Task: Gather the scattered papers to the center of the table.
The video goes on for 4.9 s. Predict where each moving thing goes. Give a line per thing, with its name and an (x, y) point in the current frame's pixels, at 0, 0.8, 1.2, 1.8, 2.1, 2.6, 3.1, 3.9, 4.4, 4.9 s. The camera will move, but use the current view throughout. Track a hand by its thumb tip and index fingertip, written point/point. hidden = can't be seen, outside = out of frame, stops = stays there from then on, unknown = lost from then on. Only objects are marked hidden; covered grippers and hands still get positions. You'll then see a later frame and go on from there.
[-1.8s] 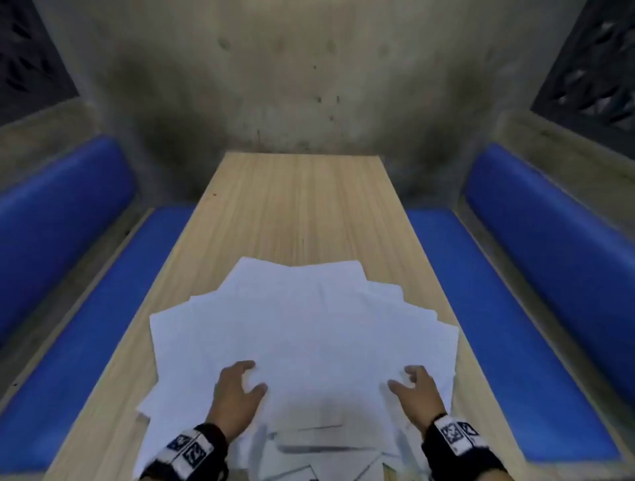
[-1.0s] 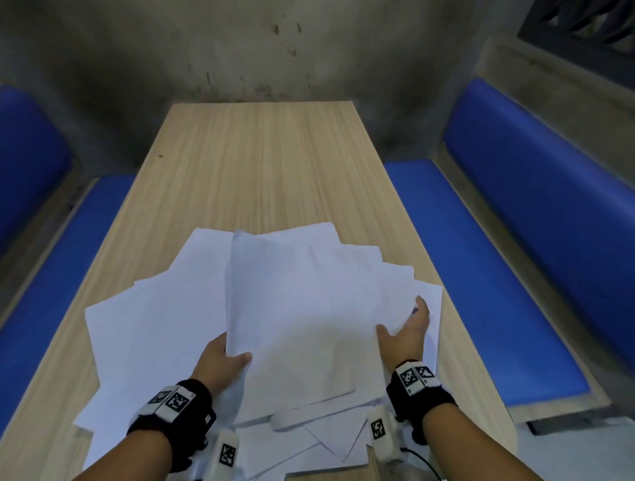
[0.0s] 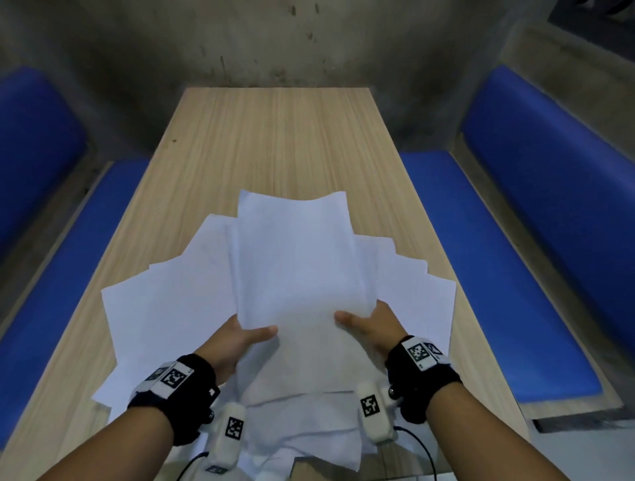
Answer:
white paper sheets: (298, 317) (288, 327) (295, 326) (285, 326) (284, 327) (286, 327) (281, 326) (253, 311) (232, 289) (247, 267)
left hand: (279, 330)/(279, 314) (186, 373)/(136, 376) (248, 332)/(211, 340) (173, 364)/(165, 363) (193, 354)/(161, 346) (175, 348)/(159, 345) (167, 327)/(160, 330) (68, 295)/(68, 290) outside outside
right hand: (338, 314)/(340, 299) (389, 344)/(387, 336) (387, 344)/(386, 337) (377, 336)/(372, 331) (373, 343)/(372, 339) (374, 344)/(370, 341) (373, 342)/(370, 338) (376, 346)/(371, 342) (381, 347)/(375, 343) (368, 334)/(361, 329)

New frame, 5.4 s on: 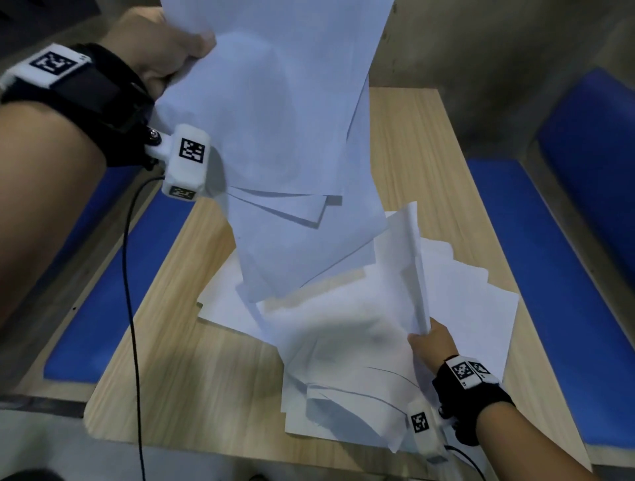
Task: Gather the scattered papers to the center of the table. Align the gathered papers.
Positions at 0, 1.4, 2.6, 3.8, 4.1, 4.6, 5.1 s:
white paper sheets: (332, 253) (333, 269) (317, 318) (325, 321) (333, 322) (346, 318) (336, 309)
left hand: (227, 23)/(204, 55) (180, 193)/(180, 196) (220, 348)/(224, 333) (235, 352)/(240, 338) (233, 355)/(239, 345) (245, 343)/(246, 334) (282, 297)/(288, 301)
right hand: (415, 336)/(410, 328) (416, 336)/(433, 329) (370, 309)/(403, 299) (439, 345)/(499, 312) (468, 333)/(471, 321) (465, 308)/(461, 297) (383, 330)/(380, 311)

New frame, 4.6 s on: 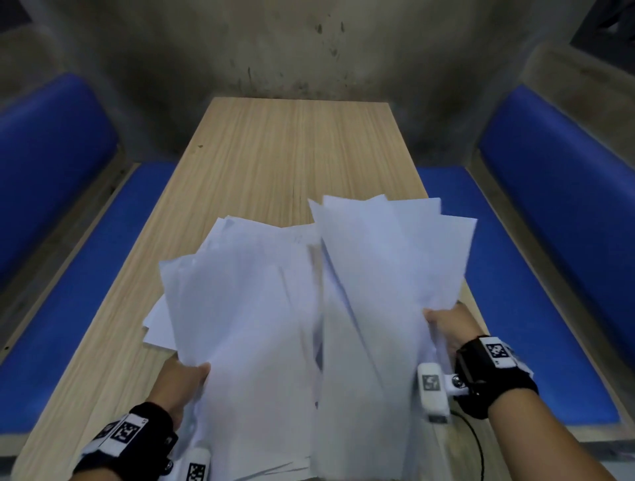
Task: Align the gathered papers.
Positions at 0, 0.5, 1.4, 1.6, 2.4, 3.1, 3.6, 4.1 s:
white paper sheets: (313, 332) (299, 325) (337, 307) (337, 310) (327, 317) (315, 287) (306, 137) (309, 227)
left hand: (207, 368)/(210, 358) (244, 317)/(251, 320) (223, 313)/(178, 281) (243, 323)/(211, 298) (281, 317)/(274, 318) (286, 296)/(284, 283) (256, 224)/(254, 217) (264, 283)/(251, 257)
right hand: (425, 314)/(421, 303) (346, 343)/(344, 323) unknown

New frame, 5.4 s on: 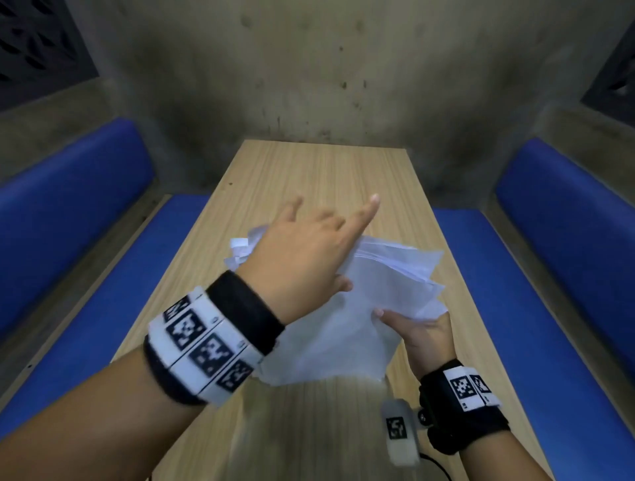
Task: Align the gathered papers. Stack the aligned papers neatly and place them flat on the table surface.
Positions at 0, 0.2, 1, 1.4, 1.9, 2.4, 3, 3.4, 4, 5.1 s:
white paper sheets: (342, 305) (341, 313) (341, 286) (325, 283) (317, 321) (313, 323) (324, 323) (318, 307) (335, 254) (327, 302)
left hand: (352, 281)/(371, 195) (340, 269)/(352, 257) (261, 270)/(261, 251) (255, 313)/(242, 294) (240, 313)/(240, 272) (227, 305)/(234, 276) (239, 302)/(248, 289) (304, 280)/(315, 281) (267, 252)/(269, 228) (264, 282)/(276, 269)
right hand: (379, 313)/(385, 290) (372, 316)/(377, 285) (410, 298)/(417, 277) (393, 305)/(422, 282) (386, 316)/(387, 280) (395, 316)/(392, 290) (397, 317)/(391, 309) (388, 287)/(394, 275) (404, 252)/(409, 222) (393, 284)/(386, 278)

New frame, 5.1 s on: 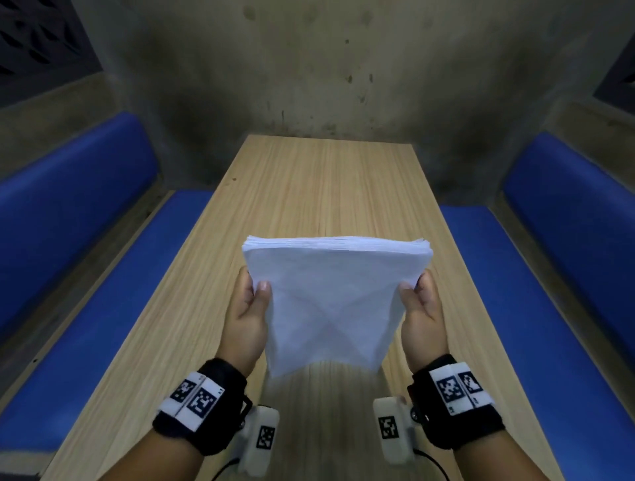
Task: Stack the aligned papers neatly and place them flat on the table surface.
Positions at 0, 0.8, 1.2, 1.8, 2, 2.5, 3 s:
white paper sheets: (333, 300) (331, 302) (330, 305) (327, 301) (325, 333) (324, 350) (322, 350)
left hand: (269, 279)/(281, 266) (279, 308)/(272, 286) (277, 314)/(271, 282) (279, 308)/(271, 284) (283, 331)/(272, 315) (280, 337)/(274, 327) (291, 367)/(289, 322)
right hand: (402, 282)/(394, 275) (383, 301)/(384, 280) (377, 312)/(385, 281) (372, 318)/(381, 294) (370, 339)/(372, 329) (366, 346)/(371, 331) (357, 376)/(363, 333)

